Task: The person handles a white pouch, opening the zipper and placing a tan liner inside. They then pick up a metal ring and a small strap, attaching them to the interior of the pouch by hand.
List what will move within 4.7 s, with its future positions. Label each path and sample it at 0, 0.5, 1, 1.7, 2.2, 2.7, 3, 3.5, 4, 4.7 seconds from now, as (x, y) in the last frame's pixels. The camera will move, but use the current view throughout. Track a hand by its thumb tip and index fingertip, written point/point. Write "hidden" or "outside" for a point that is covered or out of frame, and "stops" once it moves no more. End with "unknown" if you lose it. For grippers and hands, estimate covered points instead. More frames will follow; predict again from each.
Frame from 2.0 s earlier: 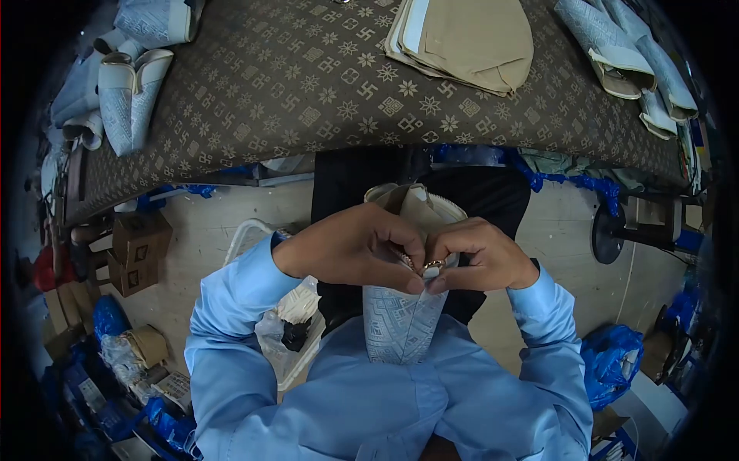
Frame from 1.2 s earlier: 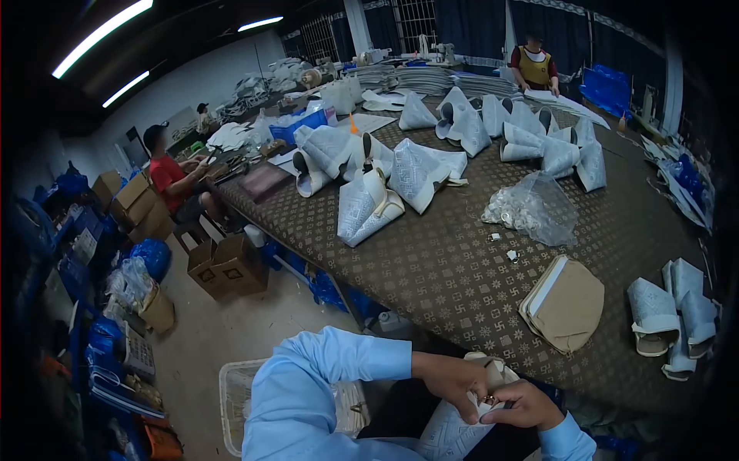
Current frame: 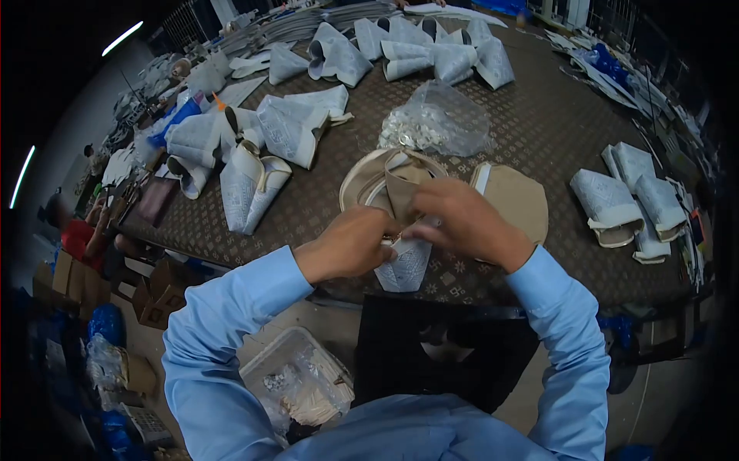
white patterned pouch with tan lining: (398, 225) (401, 227) (402, 234) (403, 234) (401, 241) (404, 244) (407, 243) (405, 241) (406, 237) (414, 239)
left hand: (390, 255)/(396, 239) (408, 258)/(399, 249) (389, 195)/(392, 180) (386, 197)/(375, 193) (419, 221)/(400, 211) (412, 218)/(391, 207) (411, 202)/(391, 193) (408, 195)/(385, 187) (404, 183)/(381, 173) (407, 181)/(399, 176)
right hand: (417, 234)/(422, 216) (390, 187)/(406, 180) (412, 214)/(412, 207) (411, 188)/(417, 185) (417, 185)/(420, 181) (414, 185)/(419, 182) (414, 182)/(419, 180) (416, 180)/(423, 179) (418, 177)/(425, 177) (439, 191)/(448, 186)

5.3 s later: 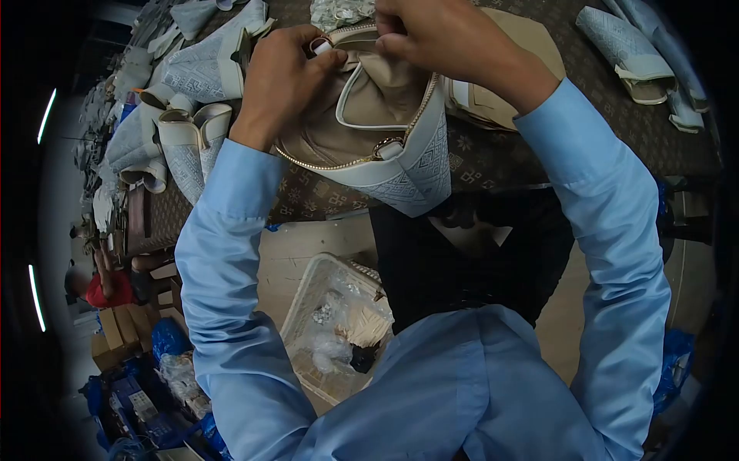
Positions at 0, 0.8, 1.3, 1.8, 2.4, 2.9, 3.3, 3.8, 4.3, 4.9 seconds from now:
white patterned pouch with tan lining: (375, 133) (383, 131) (381, 124) (377, 124) (366, 141) (355, 141) (348, 138) (360, 144) (340, 87) (347, 104)
left hand: (342, 54)/(331, 47) (344, 47)/(329, 50) (344, 48)/(329, 42) (331, 49)/(325, 45) (293, 61)/(300, 53) (286, 66)/(277, 66) (286, 83)/(291, 71) (288, 90)/(289, 74) (341, 30)/(344, 15) (316, 121)/(315, 99)
right hand: (405, 41)/(406, 28) (404, 38)/(397, 19) (362, 26)/(347, 1) (334, 40)/(313, 12) (328, 71)/(332, 50) (328, 70)/(336, 48) (315, 33)/(324, 25) (336, 57)/(334, 50) (408, 116)/(388, 90) (378, 87)/(377, 70)

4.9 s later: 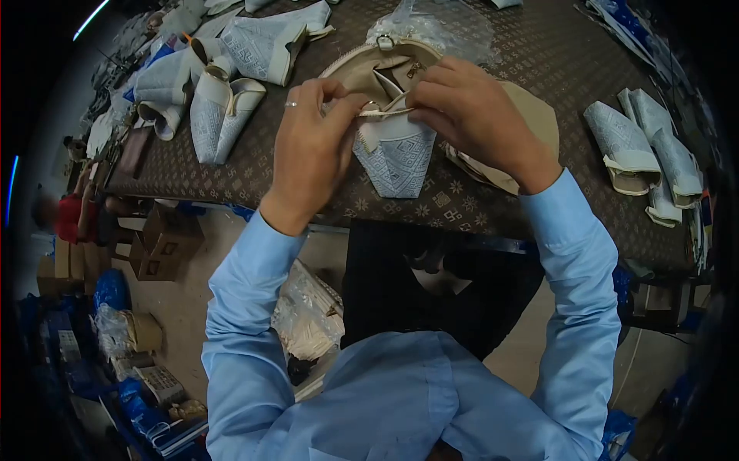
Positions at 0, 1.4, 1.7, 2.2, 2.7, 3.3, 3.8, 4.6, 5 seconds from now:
white patterned pouch with tan lining: (389, 121) (415, 154) (419, 154) (415, 157) (405, 157) (400, 158) (399, 159) (402, 169) (405, 167)
left hand: (361, 125)/(368, 108) (431, 170)/(435, 162) (433, 145)/(424, 141) (414, 140)/(422, 132) (410, 147)/(418, 144) (397, 156)/(416, 147) (393, 154)/(416, 146) (406, 167)/(404, 159) (412, 173)/(412, 162)
right hand: (414, 118)/(420, 105) (468, 189)/(478, 172) (473, 184)/(482, 164) (465, 161)/(467, 145) (457, 160)/(463, 146) (454, 159)/(463, 149) (451, 155)/(460, 145) (435, 167)/(447, 154) (416, 164)/(426, 149)

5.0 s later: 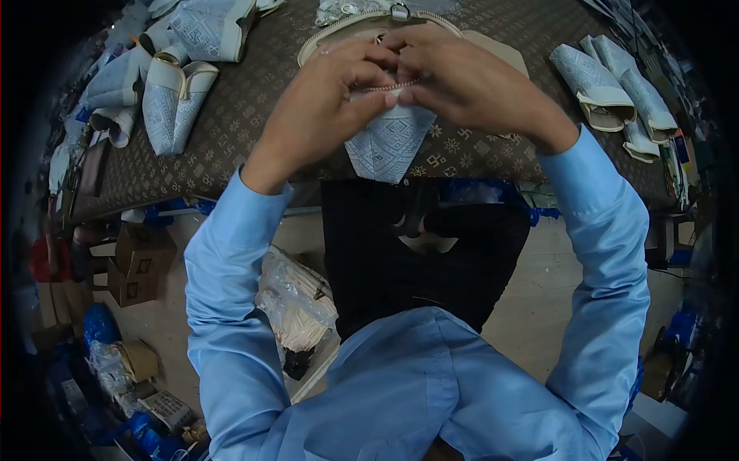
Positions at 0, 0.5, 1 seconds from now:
white patterned pouch with tan lining: (387, 98) (391, 89) (393, 81)
left hand: (396, 102)/(393, 93) (384, 103)/(389, 77) (393, 103)/(394, 89)
right hand: (399, 93)/(407, 77) (420, 91)/(424, 79) (416, 99)/(418, 84)

